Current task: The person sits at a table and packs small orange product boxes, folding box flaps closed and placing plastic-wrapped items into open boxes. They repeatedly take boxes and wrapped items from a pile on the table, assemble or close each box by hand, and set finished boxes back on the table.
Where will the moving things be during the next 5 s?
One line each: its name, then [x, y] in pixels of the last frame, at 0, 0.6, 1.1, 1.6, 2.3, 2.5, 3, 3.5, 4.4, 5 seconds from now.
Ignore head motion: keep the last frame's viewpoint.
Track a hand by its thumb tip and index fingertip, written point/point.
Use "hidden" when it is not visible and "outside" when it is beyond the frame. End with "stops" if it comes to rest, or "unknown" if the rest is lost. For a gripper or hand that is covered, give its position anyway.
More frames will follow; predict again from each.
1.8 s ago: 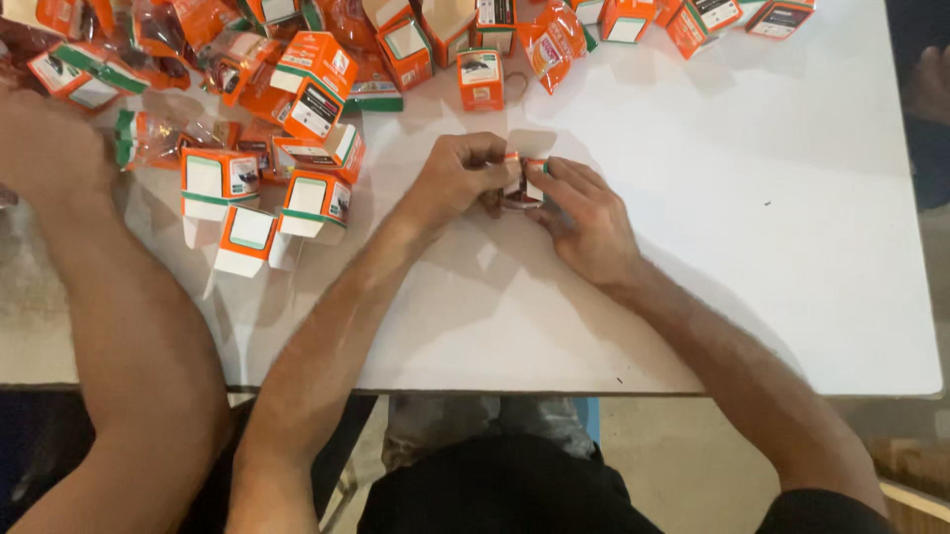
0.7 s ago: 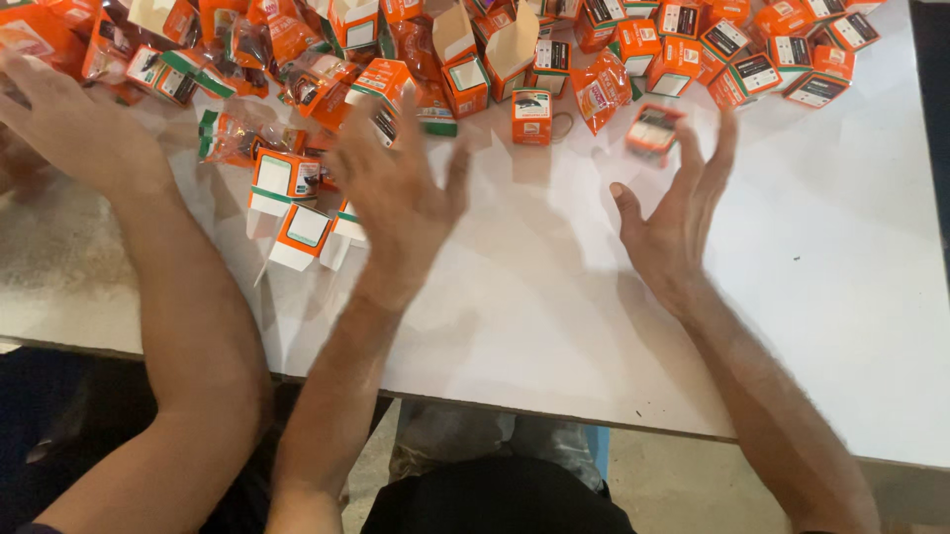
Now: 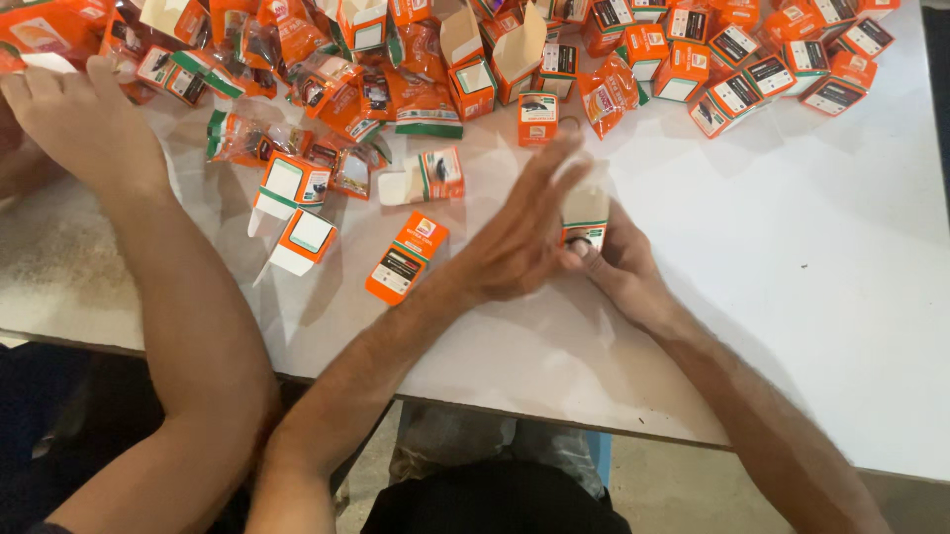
small orange product box: [583, 223] [560, 231] [594, 232] [585, 229] [559, 229] [564, 230] [569, 230] [680, 140] [712, 127] [712, 127]
small orange product box: [429, 175] [429, 175] [429, 175] [429, 175] [429, 175] [429, 175] [429, 175] [402, 183] [572, 226] [575, 239]
item in orange plastic wrapper: [425, 104] [444, 123] [576, 237] [594, 232] hidden hidden hidden hidden hidden hidden
item in orange plastic wrapper: [365, 98] [365, 98] [365, 98] [365, 98] [365, 98] [365, 98] [365, 98] [365, 98] [437, 134] [552, 199]
left hand: [581, 246]/[578, 168] [448, 161]/[454, 125] [573, 251]/[540, 248] [577, 224]/[587, 203] [547, 209]/[543, 210] [555, 216]/[575, 201] [555, 248]/[563, 235] [445, 191]/[391, 149] [497, 199]/[489, 156] [540, 231]/[535, 209]
right hand: [570, 247]/[571, 199] [546, 263]/[575, 204] [563, 261]/[577, 215] [565, 264]/[578, 209] [562, 261]/[565, 226] [562, 261]/[574, 228] [567, 261]/[584, 223] [615, 208]/[668, 150] [553, 256]/[580, 192] [554, 272]/[565, 224]

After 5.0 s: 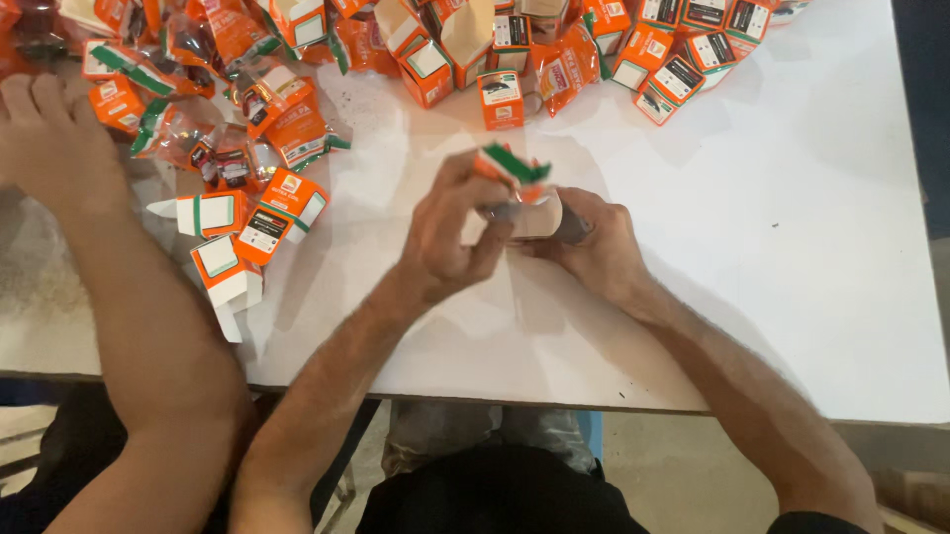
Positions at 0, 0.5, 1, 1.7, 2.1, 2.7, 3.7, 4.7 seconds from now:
small orange product box: [543, 217] [534, 207] [527, 199] [525, 211] [529, 214] [527, 210] [637, 94] [637, 94]
small orange product box: [279, 217] [279, 217] [279, 217] [279, 217] [279, 217] [279, 217] [509, 225] [529, 218]
item in orange plastic wrapper: [514, 178] [527, 204] [532, 199] hidden hidden hidden hidden hidden
item in orange plastic wrapper: [301, 131] [301, 131] [301, 131] [301, 131] [301, 131] [301, 131] [290, 115] [521, 217]
left hand: [506, 212]/[497, 190] [531, 222]/[534, 200] [527, 183]/[524, 180] [517, 193]/[515, 198] [524, 239]/[533, 213] [513, 247]/[524, 234] [339, 161]/[341, 114] [506, 238]/[522, 204]
right hand: [527, 252]/[533, 202] [526, 249]/[532, 193] [531, 242]/[557, 173] [531, 244]/[534, 207] [534, 242]/[563, 204] [542, 244]/[543, 224] [508, 253]/[523, 190] [514, 260]/[528, 203]

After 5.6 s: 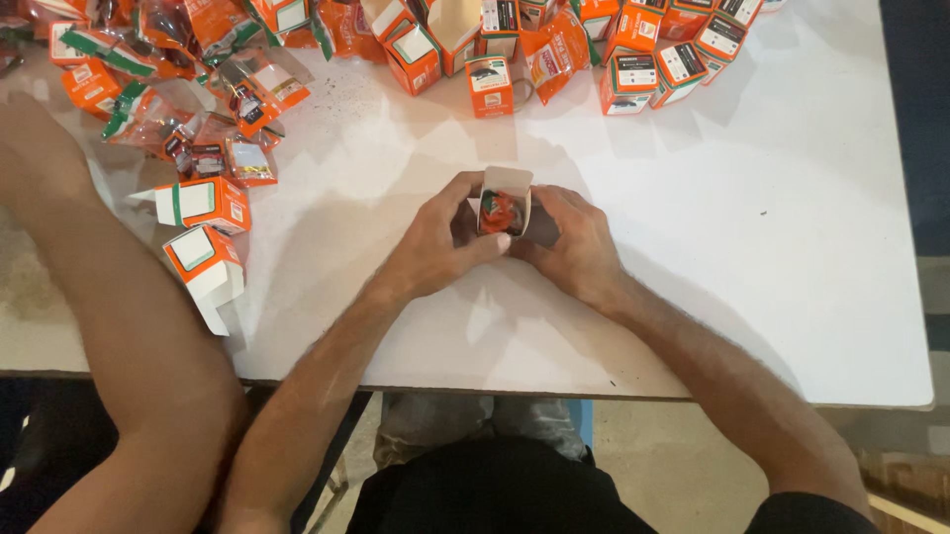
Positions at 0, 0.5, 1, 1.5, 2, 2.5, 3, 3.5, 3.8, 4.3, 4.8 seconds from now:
small orange product box: [505, 205] [502, 206] [507, 212] [507, 215] [611, 106] [642, 79] stops
small orange product box: [205, 203] [205, 203] [205, 203] [205, 203] [201, 208] [492, 244] [520, 195] [527, 202] [531, 214] [514, 201] [514, 215]
item in orange plastic wrapper: [230, 159] [230, 159] [230, 159] [230, 159] [230, 159] [230, 159] [374, 183] [527, 216] [532, 217] [516, 201] hidden
left hand: [499, 220]/[502, 192] [491, 220]/[503, 198] [503, 237]/[507, 198] [489, 247]/[503, 231] [270, 220]/[231, 161] [447, 205]/[446, 176] [379, 211]/[365, 172] [508, 245]/[535, 203] [517, 226]/[521, 204] [507, 188]/[493, 182] [507, 192]/[500, 198]
right hand: [505, 252]/[521, 194] [510, 250]/[509, 204] [514, 247]/[535, 200] [510, 245]/[524, 210] [554, 197]/[587, 126] [503, 265]/[489, 196] [517, 235]/[543, 190] [514, 244]/[525, 188] [510, 254]/[531, 188] [526, 248]/[543, 179] [521, 251]/[521, 202]

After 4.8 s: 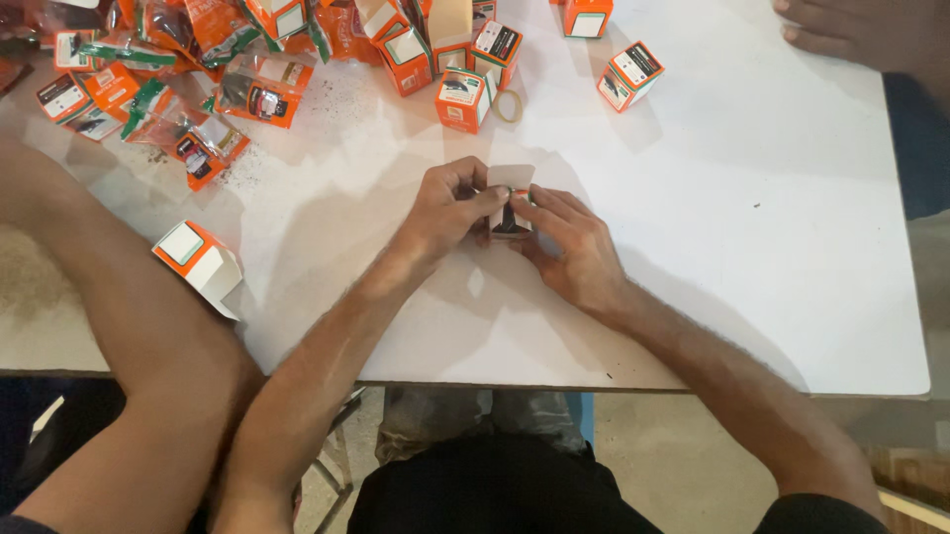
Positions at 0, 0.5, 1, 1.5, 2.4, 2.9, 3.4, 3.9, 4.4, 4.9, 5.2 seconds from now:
small orange product box: [509, 211] [515, 215] [525, 223] [591, 42] stops
small orange product box: [465, 101] [465, 101] [465, 101] [462, 95] [523, 196] [530, 190] [526, 195] [517, 187] [509, 186] [506, 194] [509, 195]
item in orange plastic wrapper: [264, 90] [264, 90] [264, 90] [264, 90] [458, 177] [530, 201] [525, 195] [522, 188] hidden hidden hidden
left hand: [503, 189]/[496, 196] [514, 239]/[521, 213] [511, 249]/[504, 248] [490, 132]/[456, 69] [442, 201]/[436, 164] [499, 207]/[512, 171] [520, 191]/[516, 181] [515, 202]/[510, 195] [507, 173]/[500, 170] [504, 179]/[498, 180] [498, 181]/[500, 172]
right hand: [518, 247]/[516, 199] [522, 239]/[552, 201] [528, 244]/[537, 202] [535, 196]/[557, 128] [522, 229]/[529, 179] [529, 221]/[529, 179] [525, 230]/[527, 170] [524, 228]/[529, 168] [521, 223]/[523, 164] [524, 230]/[515, 189] [525, 228]/[519, 192]

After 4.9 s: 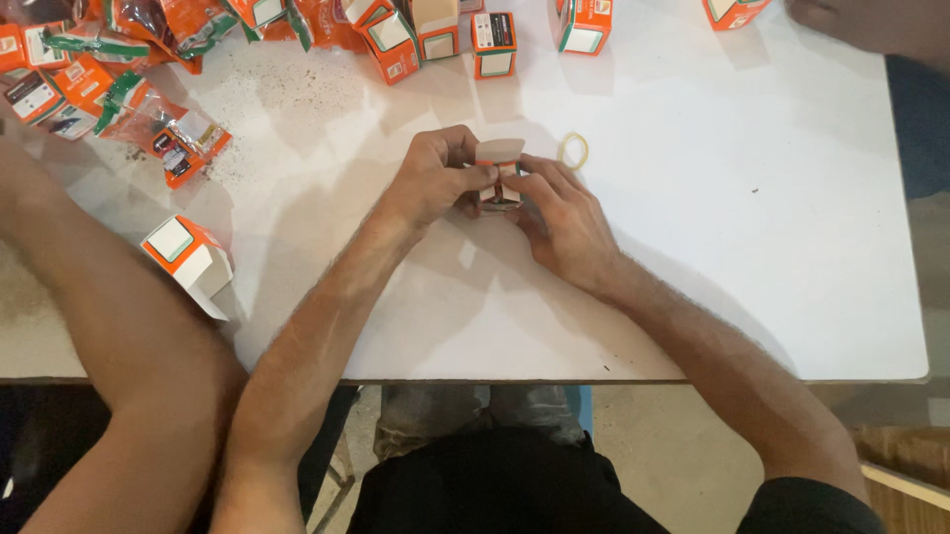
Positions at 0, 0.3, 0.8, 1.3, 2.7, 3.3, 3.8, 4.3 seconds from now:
small orange product box: [499, 184] [502, 185] [501, 186] [571, 88] [588, 14] stops
small orange product box: hidden hidden hidden hidden [460, 146] [496, 167] [490, 163] [502, 178]
item in orange plastic wrapper: [327, 24] [327, 24] [327, 24] [327, 24] [371, 83] [509, 176] hidden hidden
left hand: [496, 168]/[490, 170] [490, 170]/[493, 161] [505, 206]/[502, 188] [450, 127]/[437, 87] [380, 116]/[358, 80] [499, 179]/[502, 164] [486, 155]/[490, 152] [487, 167]/[501, 142]
right hand: [518, 220]/[508, 178] [519, 218]/[512, 181] [515, 215]/[539, 174] [559, 147]/[589, 90] [468, 181]/[475, 120] [503, 214]/[502, 154] [508, 208]/[499, 155] [512, 209]/[514, 162]

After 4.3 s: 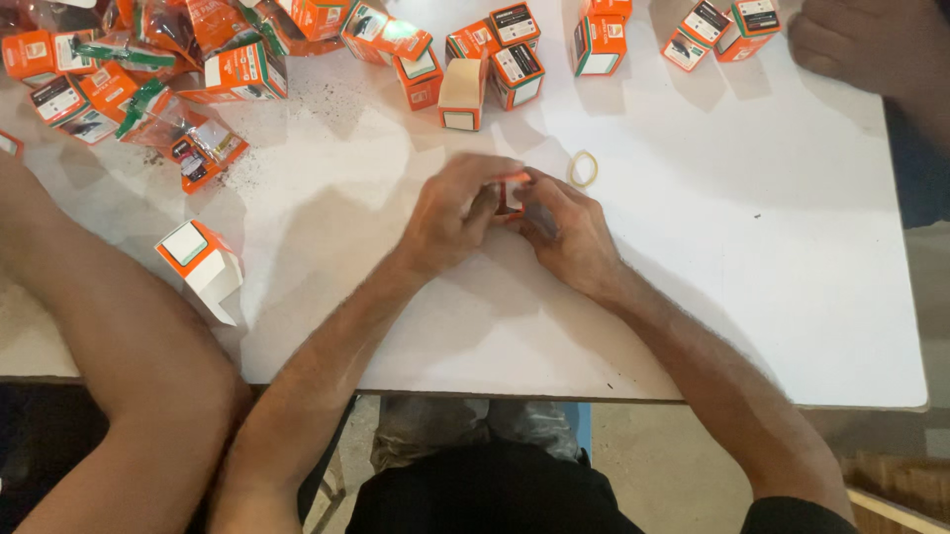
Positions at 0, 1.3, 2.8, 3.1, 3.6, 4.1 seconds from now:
small orange product box: [509, 196] [683, 61] stops
small orange product box: [463, 93] [518, 171] [510, 189] [503, 184] [500, 192] [503, 193]
left hand: [495, 185]/[509, 162] [493, 149]/[491, 139] [510, 185]/[515, 165] [488, 172]/[479, 168] [492, 182]/[492, 182] [493, 215]/[503, 190]
right hand: [517, 226]/[521, 181] [505, 213]/[533, 137] [507, 229]/[516, 171] [507, 226]/[531, 164] [513, 228]/[508, 186] [509, 223]/[539, 186]

